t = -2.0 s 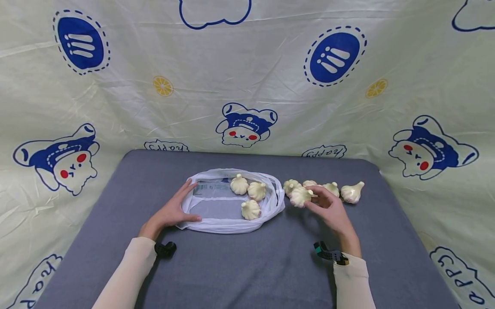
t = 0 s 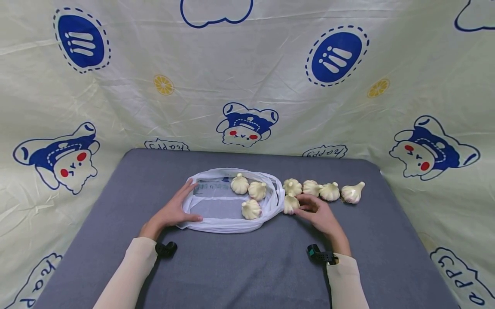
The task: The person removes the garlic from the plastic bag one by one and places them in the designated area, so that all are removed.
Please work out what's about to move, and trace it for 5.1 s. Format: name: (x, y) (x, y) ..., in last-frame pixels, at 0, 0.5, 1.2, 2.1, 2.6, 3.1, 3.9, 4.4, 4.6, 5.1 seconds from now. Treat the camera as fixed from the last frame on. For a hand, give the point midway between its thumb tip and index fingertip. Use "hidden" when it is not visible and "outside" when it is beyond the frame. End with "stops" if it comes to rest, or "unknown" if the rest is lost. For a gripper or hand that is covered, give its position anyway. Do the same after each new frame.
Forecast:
white garlic bulb: (240, 185) (240, 185) (240, 185) (240, 184) (234, 187) (232, 188) (227, 193) (225, 191) (226, 191) (229, 186)
right hand: (303, 203) (306, 192) (284, 179) (249, 179) (240, 182) (240, 184) (237, 189) (236, 187) (237, 187) (241, 182)

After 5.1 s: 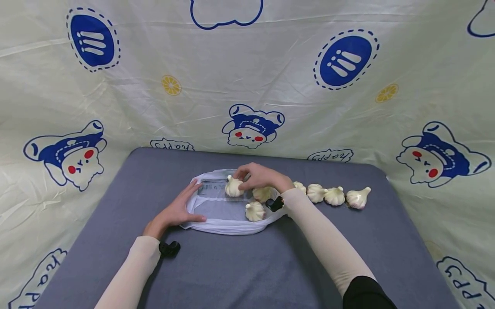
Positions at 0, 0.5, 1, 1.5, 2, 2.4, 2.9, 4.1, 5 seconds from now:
white garlic bulb: (234, 187) (238, 182) (243, 184) (258, 190) (268, 197) (281, 202) (300, 203) (319, 211) (315, 212)
right hand: (245, 183) (251, 179) (258, 182) (274, 189) (285, 196) (297, 201) (316, 204) (333, 210) (329, 210)

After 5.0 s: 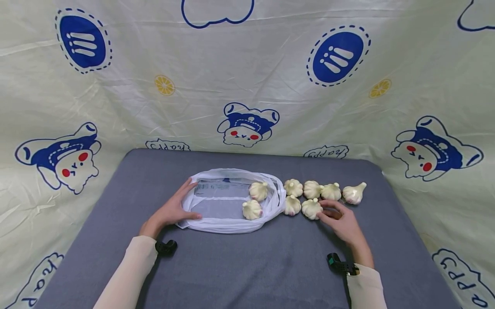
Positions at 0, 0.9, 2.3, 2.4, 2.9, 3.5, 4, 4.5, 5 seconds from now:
right hand: (325, 207) (326, 206) (299, 191) (295, 191) (278, 193) (261, 201) (252, 206) stops

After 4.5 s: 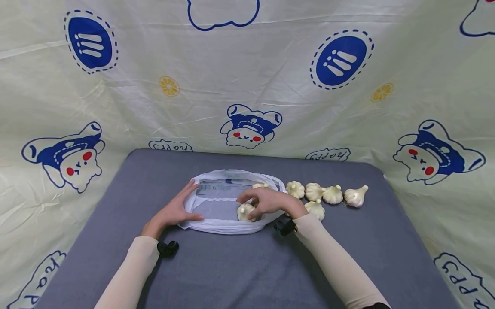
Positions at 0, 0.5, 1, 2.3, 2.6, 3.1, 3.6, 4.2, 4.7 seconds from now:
white garlic bulb: (246, 212) (245, 213) (244, 213) (252, 204) (260, 204) (274, 203) (296, 199) (318, 198) (333, 200)
right hand: (251, 208) (253, 211) (253, 210) (261, 201) (270, 202) (285, 201) (307, 197) (330, 196) (345, 199)

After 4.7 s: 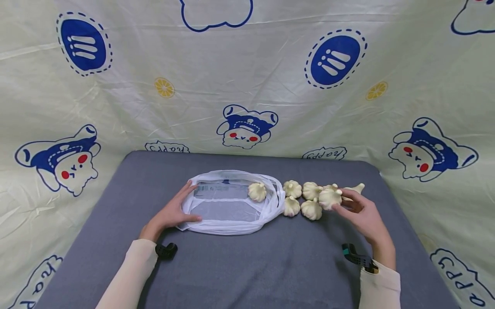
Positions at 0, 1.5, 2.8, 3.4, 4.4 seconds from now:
white garlic bulb: (329, 199) (331, 210) stops
right hand: (341, 197) (342, 207) (346, 200) (336, 190) (295, 183)

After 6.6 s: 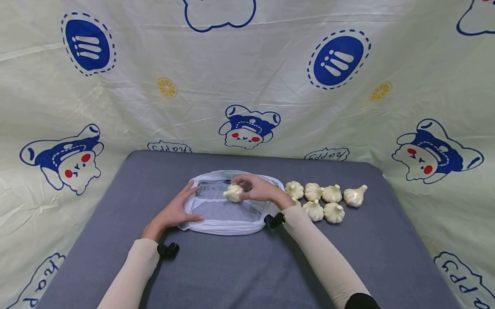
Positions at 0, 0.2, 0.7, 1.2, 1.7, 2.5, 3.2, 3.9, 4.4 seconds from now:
white garlic bulb: (234, 193) (235, 193) (235, 193) (234, 196) (236, 195) (251, 197) (277, 190) (303, 187) (317, 190)
right hand: (244, 189) (244, 191) (244, 191) (243, 193) (246, 192) (264, 194) (290, 189) (316, 186) (331, 189)

